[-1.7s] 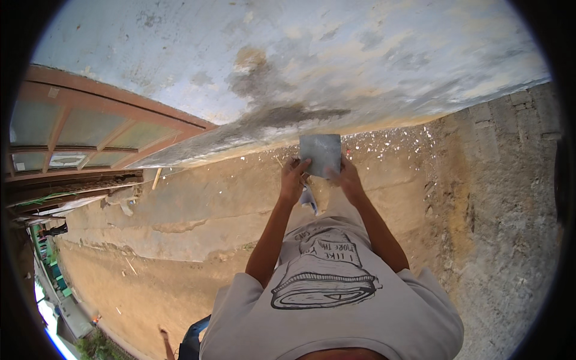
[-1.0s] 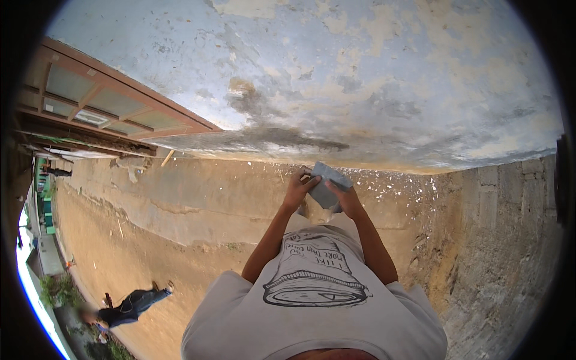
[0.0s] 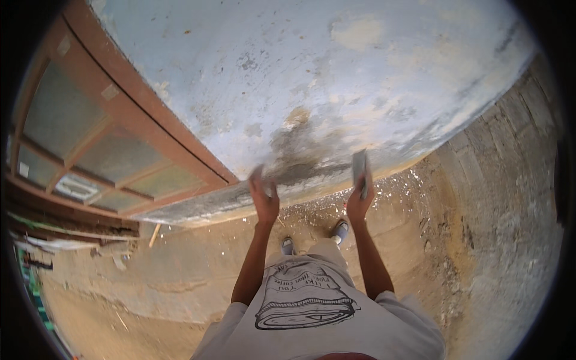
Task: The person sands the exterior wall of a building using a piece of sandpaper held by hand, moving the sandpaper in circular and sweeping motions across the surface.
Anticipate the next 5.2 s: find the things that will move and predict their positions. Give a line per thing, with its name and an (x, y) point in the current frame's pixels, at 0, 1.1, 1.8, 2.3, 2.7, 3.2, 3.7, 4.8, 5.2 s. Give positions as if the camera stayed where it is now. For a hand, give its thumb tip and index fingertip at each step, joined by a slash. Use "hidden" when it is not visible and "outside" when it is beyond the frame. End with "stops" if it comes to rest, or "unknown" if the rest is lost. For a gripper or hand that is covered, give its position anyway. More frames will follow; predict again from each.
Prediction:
gray-green sandpaper sheet: (360, 171) (329, 110) (331, 112) (321, 118) (344, 100) (320, 101) (376, 119) (379, 116) (358, 116)
left hand: (272, 180)/(263, 168) (256, 148)/(235, 132) (256, 149)/(235, 134) unknown
right hand: (358, 176)/(362, 162) (324, 132)/(325, 96) (331, 133)/(326, 98) (332, 140)/(324, 100) (339, 119)/(340, 84) (340, 122)/(333, 90) (353, 125)/(371, 110) (365, 126)/(385, 107) (355, 129)/(371, 104)

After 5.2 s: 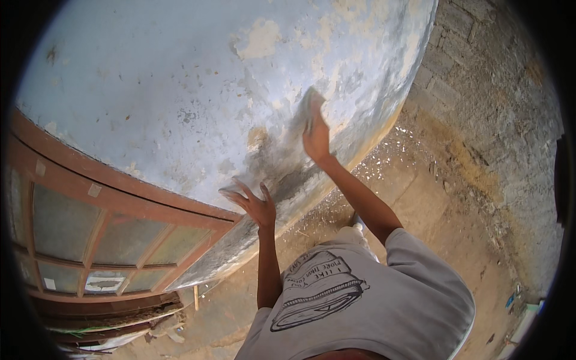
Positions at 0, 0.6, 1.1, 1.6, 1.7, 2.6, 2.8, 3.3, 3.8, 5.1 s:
gray-green sandpaper sheet: (312, 107) (315, 132) (328, 121) (352, 102) (367, 90) (371, 78) (363, 83) (363, 83) (367, 86) (375, 130)
left hand: (262, 182)/(232, 177) (277, 183)/(249, 179) (292, 172)/(268, 167) (317, 152)/(295, 147) (318, 149)/(297, 144) (315, 148)/(294, 146) (316, 148)/(294, 146) (316, 143)/(291, 146) (314, 144)/(290, 146) (366, 135)/(362, 140)
right hand: (316, 120)/(317, 91) (308, 139)/(322, 121) (325, 124)/(336, 111) (346, 107)/(353, 97) (361, 96)/(364, 92) (364, 88)/(371, 71) (361, 94)/(366, 75) (362, 98)/(366, 72) (367, 99)/(369, 73) (384, 130)/(376, 129)

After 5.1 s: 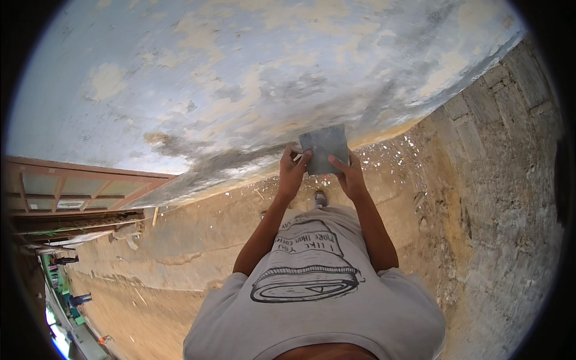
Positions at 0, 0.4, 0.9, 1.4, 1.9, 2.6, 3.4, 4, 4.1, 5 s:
gray-green sandpaper sheet: (324, 149) (325, 159) (339, 95) (330, 83) (327, 86) (340, 83) (327, 88) (314, 91) (314, 92) (329, 82)
left hand: (309, 151)/(303, 154) (308, 152)/(303, 150) (250, 134)/(231, 124) (251, 124)/(228, 111) (253, 124)/(230, 111) unknown
right hand: (332, 157)/(329, 148) (326, 167)/(325, 161) (339, 118)/(346, 89) (328, 103)/(340, 73) (328, 102)/(338, 77) (334, 102)/(347, 74) (330, 103)/(342, 74) (316, 103)/(327, 76) (314, 105)/(324, 77) (330, 95)/(342, 69)

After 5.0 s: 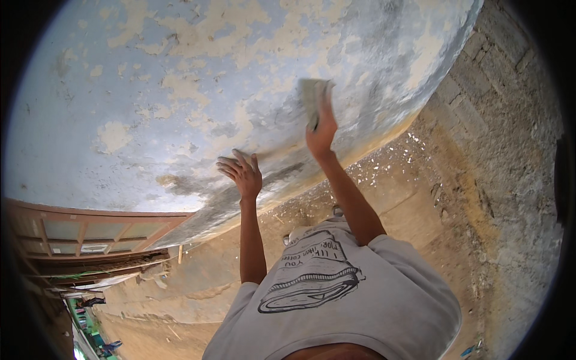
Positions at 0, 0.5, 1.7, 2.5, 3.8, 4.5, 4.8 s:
gray-green sandpaper sheet: (312, 101) (301, 111) (312, 108) (311, 110) (343, 89) (335, 94) (327, 98)
left hand: (254, 156)/(231, 149) (254, 156)/(231, 150) (254, 157)/(231, 151) (254, 158)/(230, 152) (261, 157)/(241, 149) (267, 160)/(253, 149) (265, 159)/(255, 146)
right hand: (317, 112)/(320, 85) (314, 122)/(304, 96) (320, 124)/(319, 92) (313, 127)/(311, 96) (329, 100)/(346, 81) (331, 108)/(337, 85) (325, 112)/(327, 87)

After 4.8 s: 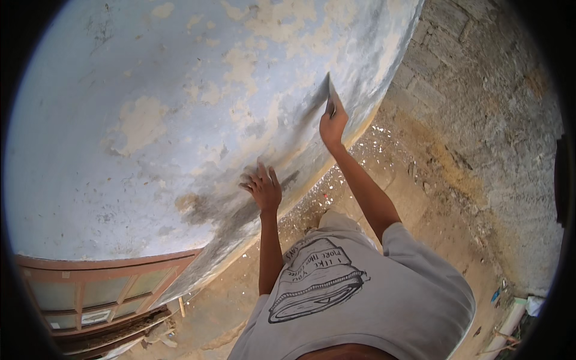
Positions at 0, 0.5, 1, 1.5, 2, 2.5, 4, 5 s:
gray-green sandpaper sheet: (330, 94) (331, 98) (316, 190) (315, 189) (336, 122) (327, 94) (324, 96) (318, 101)
left hand: (272, 169)/(257, 159) (272, 170)/(258, 159) (304, 196)/(302, 191) (299, 191)/(298, 192) (271, 177)/(261, 168) (269, 174)/(255, 159) (271, 169)/(258, 156) (271, 170)/(258, 156)
right hand: (330, 108)/(330, 84) (330, 103)/(330, 90) (321, 190)/(319, 187) (318, 193)/(313, 187) (341, 131)/(337, 115) (331, 114)/(331, 84) (327, 112)/(332, 85) (318, 118)/(328, 90)

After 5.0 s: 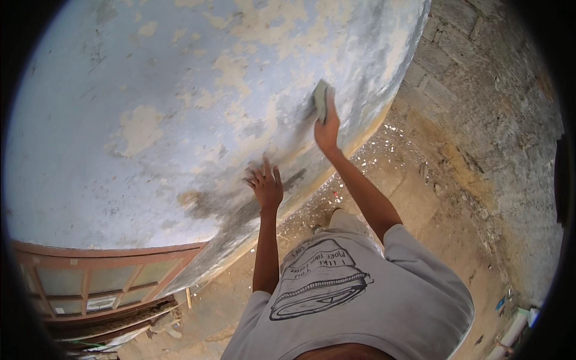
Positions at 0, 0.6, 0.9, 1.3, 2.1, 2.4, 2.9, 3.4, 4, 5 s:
gray-green sandpaper sheet: (321, 100) (322, 103) (339, 92) (330, 94) (336, 94) (316, 106) (327, 93) (313, 107) (327, 95) (333, 92)
right hand: (322, 117)/(331, 88) (324, 119)/(330, 91) (340, 107)/(345, 81) (330, 112)/(336, 84) (333, 114)/(342, 87) (322, 122)/(325, 91) (327, 112)/(333, 86) (320, 122)/(321, 95) (325, 114)/(333, 88) (333, 102)/(339, 81)

